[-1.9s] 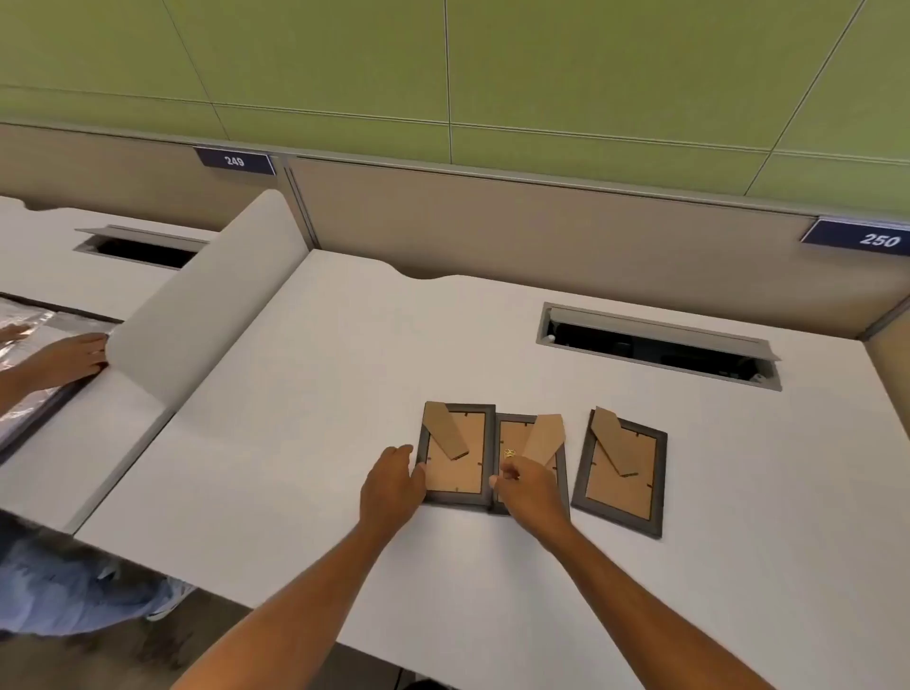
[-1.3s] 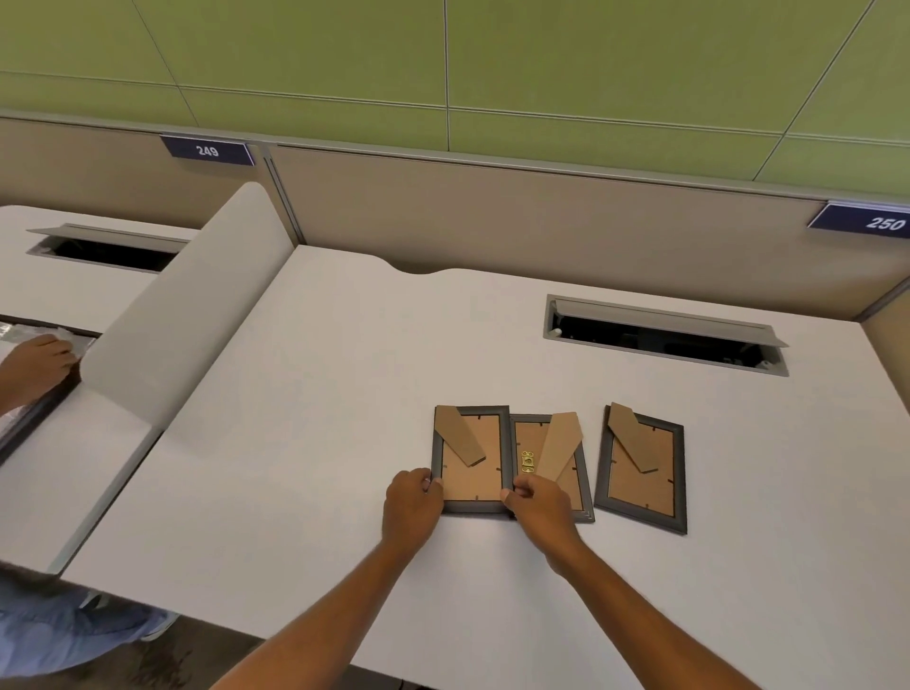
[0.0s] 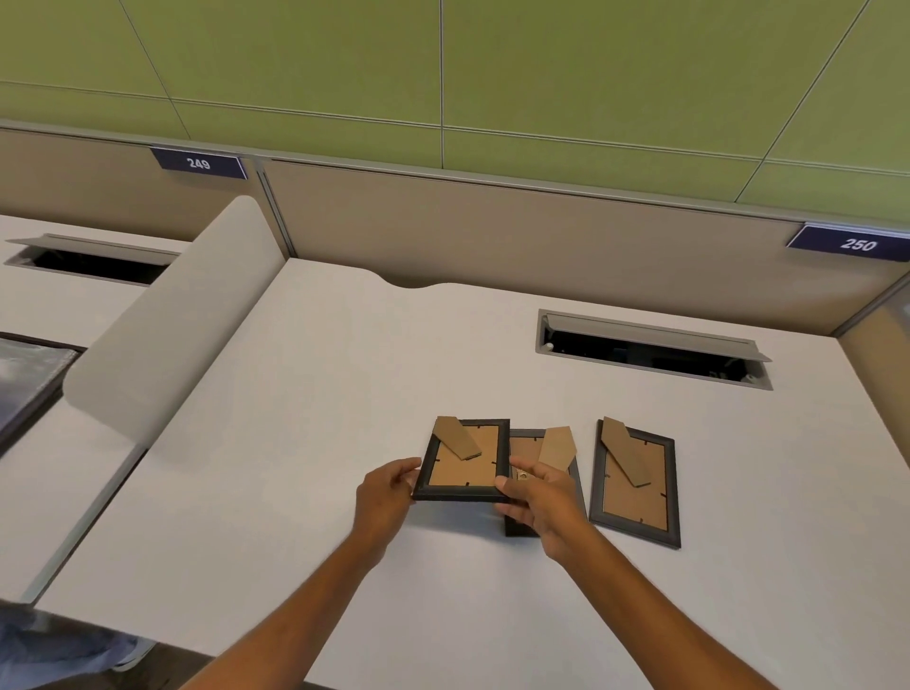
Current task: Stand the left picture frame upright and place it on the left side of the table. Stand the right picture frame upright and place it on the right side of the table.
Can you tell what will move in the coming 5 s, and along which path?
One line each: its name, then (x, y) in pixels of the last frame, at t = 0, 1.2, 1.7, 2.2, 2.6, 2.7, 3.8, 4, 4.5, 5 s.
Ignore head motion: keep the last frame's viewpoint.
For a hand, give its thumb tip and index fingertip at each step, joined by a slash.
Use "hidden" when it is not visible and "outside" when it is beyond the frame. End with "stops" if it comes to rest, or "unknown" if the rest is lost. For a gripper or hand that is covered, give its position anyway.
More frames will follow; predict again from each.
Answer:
brown picture frame with donut print: (464, 458) (468, 417) (458, 399) (446, 381) (433, 367) stops
left hand: (406, 478)/(416, 461) (414, 405)/(429, 395) (407, 382)/(422, 377) (399, 366)/(410, 363) (390, 357)/(399, 352) (389, 356)/(399, 350) (377, 376)/(382, 379) (406, 386)/(412, 393) (529, 435)/(544, 433) (599, 469)/(600, 462)
right hand: (496, 485)/(508, 461) (531, 375)/(519, 390) (511, 352)/(478, 381) (495, 329)/(458, 358) (479, 321)/(444, 346) (479, 322)/(444, 345) (528, 339)/(496, 368) (565, 355)/(528, 381) (673, 419)/(640, 442) (688, 496)/(684, 510)

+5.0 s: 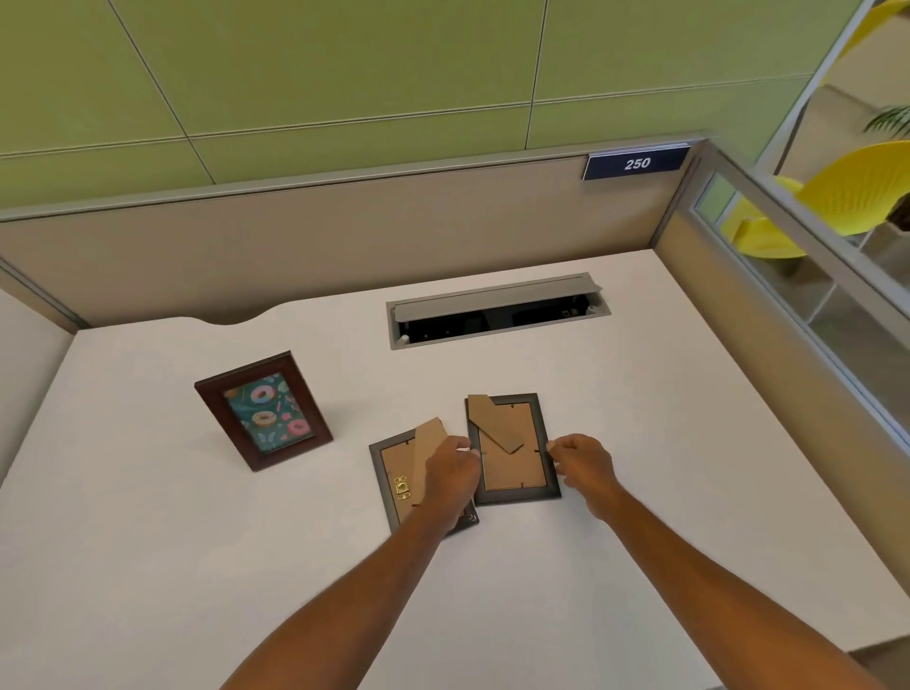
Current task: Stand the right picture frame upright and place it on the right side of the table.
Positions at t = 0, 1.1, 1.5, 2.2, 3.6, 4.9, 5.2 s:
brown picture frame with birthday print: (510, 447) (511, 431) (509, 409) (501, 379) (499, 366) (508, 359) (510, 359)
left hand: (467, 454)/(470, 444) (453, 452)/(470, 432) (459, 435)/(482, 409) (457, 376)/(467, 359) (462, 347)/(462, 334) (469, 349)/(471, 337) (457, 360)/(455, 348)
right hand: (553, 447)/(554, 460) (553, 436)/(553, 428) (549, 407)/(550, 401) (549, 362)/(542, 355) (552, 323)/(523, 350) (557, 331)/(527, 346) (561, 359)/(553, 373)

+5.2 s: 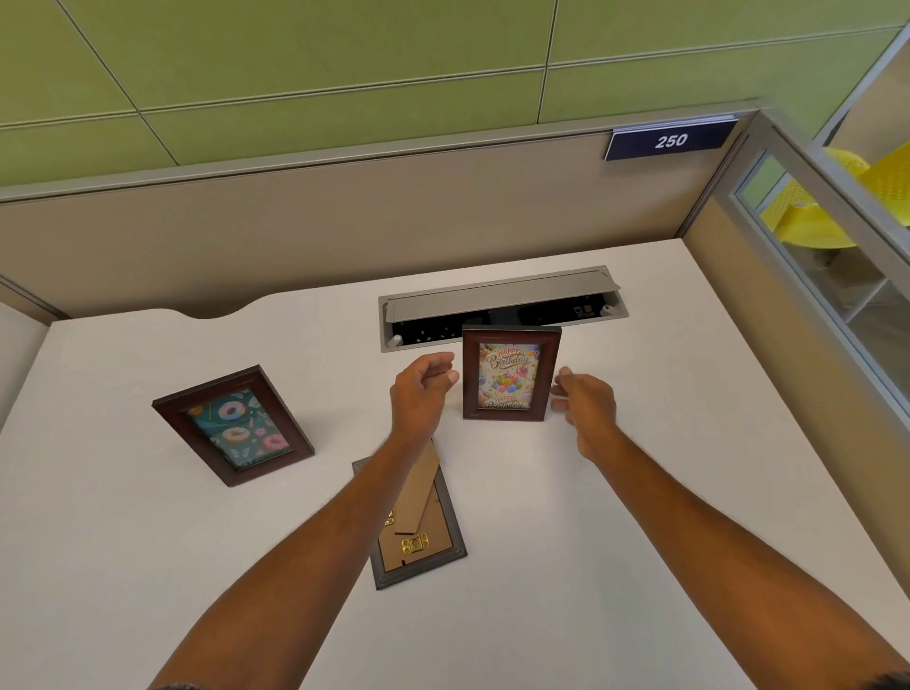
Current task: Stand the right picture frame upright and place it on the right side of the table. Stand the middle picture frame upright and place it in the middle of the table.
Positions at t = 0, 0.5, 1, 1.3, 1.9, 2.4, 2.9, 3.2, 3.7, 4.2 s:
black picture frame with flower print: (412, 519) (412, 519) (412, 519) (407, 514) (401, 514) (409, 492) (405, 480) (400, 460) (388, 443) (377, 423)
left hand: (448, 376)/(447, 361) (382, 437)/(388, 424) (339, 514)/(352, 497) (358, 533)/(359, 519) (343, 540)/(368, 532) (344, 516)/(346, 486) (339, 503)/(353, 475) (335, 483)/(352, 461) (341, 466)/(351, 451) (336, 445)/(344, 438)
right hand: (568, 375)/(558, 388) (513, 448)/(508, 454) (462, 495)/(460, 499) (459, 499)/(456, 502) (451, 503)/(447, 504) (434, 488)/(441, 481) (427, 473)/(430, 473) (437, 438)/(432, 456) (431, 394)/(418, 423) (411, 346)/(392, 374)

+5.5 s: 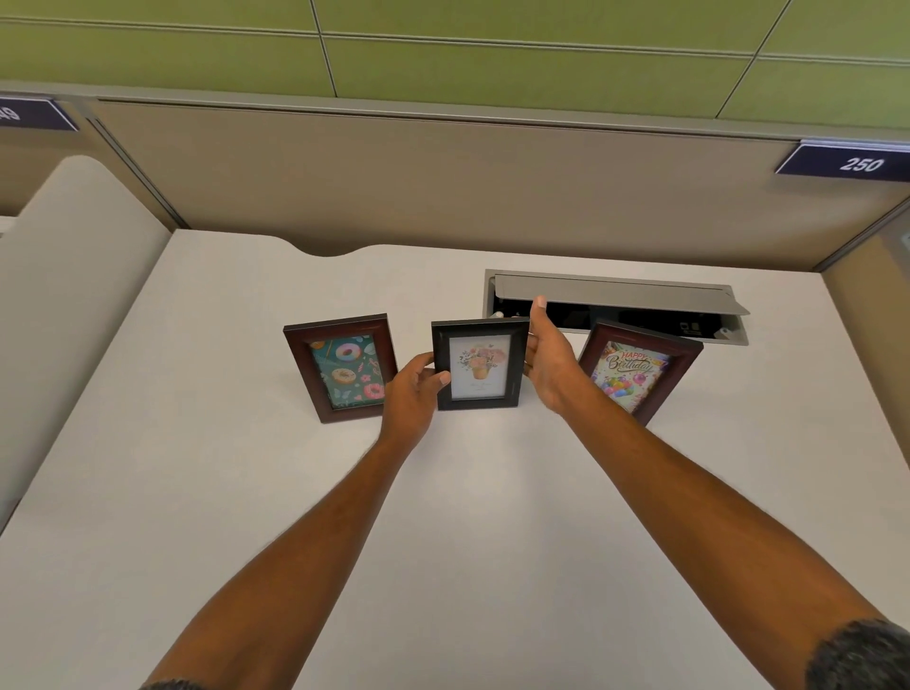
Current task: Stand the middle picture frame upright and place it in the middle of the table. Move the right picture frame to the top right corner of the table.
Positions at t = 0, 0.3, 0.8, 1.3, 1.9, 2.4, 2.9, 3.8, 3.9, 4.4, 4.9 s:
brown picture frame with birthday print: (633, 374) (633, 374) (633, 374) (633, 374) (621, 378) (709, 364) (826, 291) (815, 277) stops
left hand: (443, 375)/(442, 361) (431, 415)/(424, 402) (502, 434)/(505, 436) (590, 386)/(585, 388) (601, 362)/(615, 367) (697, 339)/(682, 341) (852, 244)/(842, 265) (839, 229)/(848, 241) (842, 231)/(834, 246) (813, 250)/(778, 246) (803, 308)/(770, 296)
right hand: (534, 302)/(516, 322) (534, 338)/(543, 340) (588, 387)/(585, 391) (708, 367)/(678, 377) (711, 347)/(654, 362) (827, 341)/(766, 346) outside/(880, 275) outside/(872, 259) outside/(873, 259) outside/(889, 272) (907, 306)/(853, 328)

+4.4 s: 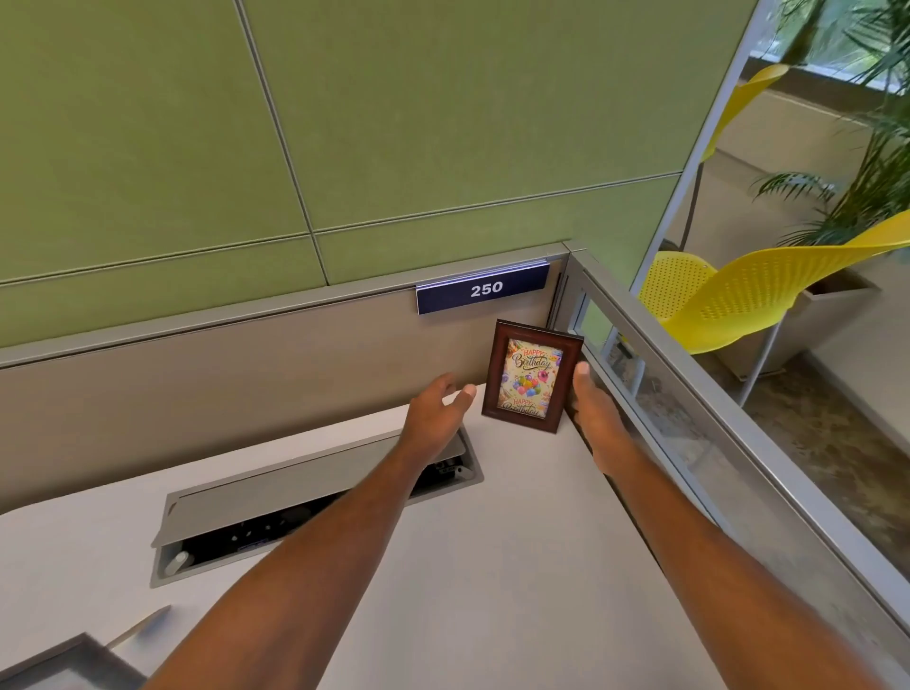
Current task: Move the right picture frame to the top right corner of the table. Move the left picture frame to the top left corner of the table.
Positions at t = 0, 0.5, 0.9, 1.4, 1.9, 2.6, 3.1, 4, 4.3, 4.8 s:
left hand: (473, 382)/(458, 376) (447, 473)/(433, 455) (346, 644)/(358, 617) outside outside outside outside outside outside outside
right hand: (580, 365)/(559, 372) (545, 433)/(535, 453) (430, 552)/(425, 571) outside outside outside outside outside outside outside

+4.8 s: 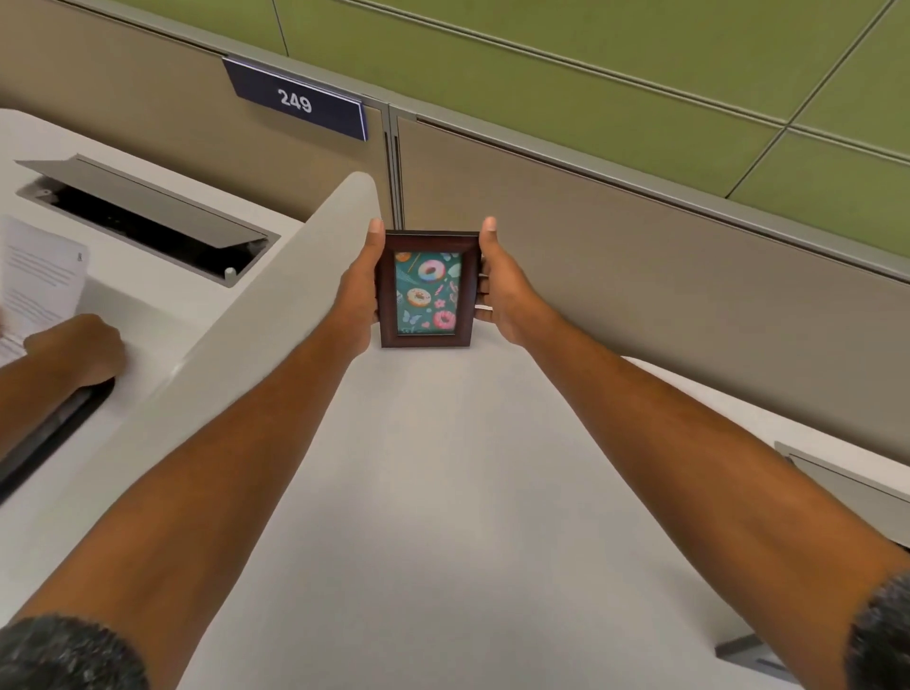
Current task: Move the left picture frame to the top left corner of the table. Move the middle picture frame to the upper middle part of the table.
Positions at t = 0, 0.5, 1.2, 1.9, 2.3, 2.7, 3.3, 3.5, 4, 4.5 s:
black picture frame with flower print: (754, 657) (754, 657) (754, 657) (754, 657) (754, 657) (754, 657) (789, 612) (786, 610) (793, 615) (770, 557)
left hand: (378, 224)/(412, 254) (369, 217)/(404, 245) (370, 290)/(393, 305) (510, 497)/(538, 520) (658, 611)/(671, 628) outside/(776, 685) (806, 648)/(819, 631) (798, 636)/(827, 638) (793, 632)/(824, 631) (778, 560)/(792, 548)
right hand: (484, 222)/(451, 262) (471, 209)/(441, 249) (520, 256)/(502, 291) (626, 493)/(568, 503) outside outside outside/(899, 646) outside/(884, 618) outside/(906, 619) outside/(874, 546)

